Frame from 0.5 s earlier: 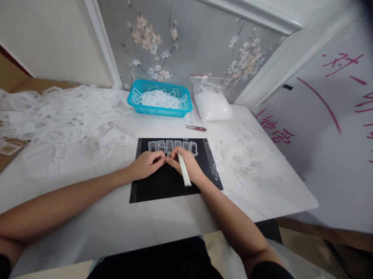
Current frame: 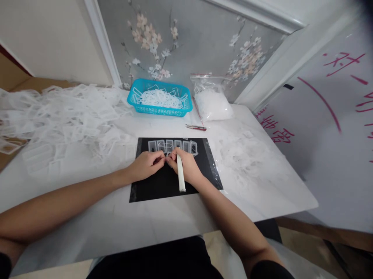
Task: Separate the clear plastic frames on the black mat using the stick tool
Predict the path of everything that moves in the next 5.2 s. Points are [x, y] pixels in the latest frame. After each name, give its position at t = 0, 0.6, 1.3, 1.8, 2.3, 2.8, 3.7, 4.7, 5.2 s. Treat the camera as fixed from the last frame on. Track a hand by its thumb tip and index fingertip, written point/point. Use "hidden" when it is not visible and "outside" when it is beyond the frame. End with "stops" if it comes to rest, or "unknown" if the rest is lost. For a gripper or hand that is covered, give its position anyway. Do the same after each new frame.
white stick tool: [181, 173] [223, 152] [284, 152] [271, 146] [225, 141] [221, 141] [205, 151] [229, 188] [232, 185]
single clear plastic frame: [167, 157] [197, 141] [267, 140] [249, 137] [161, 90] hidden hidden hidden hidden
strip of clear plastic frames: hidden hidden hidden hidden hidden hidden outside [175, 167] [172, 169]
left hand: [164, 160]/[162, 164] [159, 155]/[157, 158] [248, 121]/[244, 122] [244, 135]/[232, 144] [169, 96]/[167, 97] [93, 124]/[89, 121] unknown
right hand: [168, 159]/[175, 161] [192, 146]/[203, 147] [282, 140]/[277, 145] [261, 139]/[260, 141] [209, 135]/[213, 139] [205, 136]/[211, 143] [186, 138]/[183, 143] [204, 170]/[202, 169] [212, 169]/[206, 162]

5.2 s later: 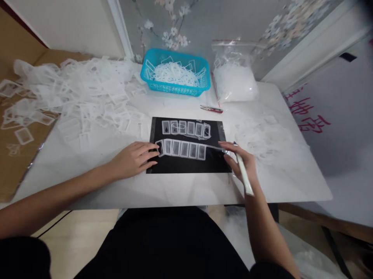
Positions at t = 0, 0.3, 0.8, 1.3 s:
white stick tool: [242, 170] [210, 171] [220, 156] [183, 142]
right hand: [224, 153]/[219, 146] [201, 161]/[199, 153] [204, 142]/[193, 142] [163, 150]/[164, 153]

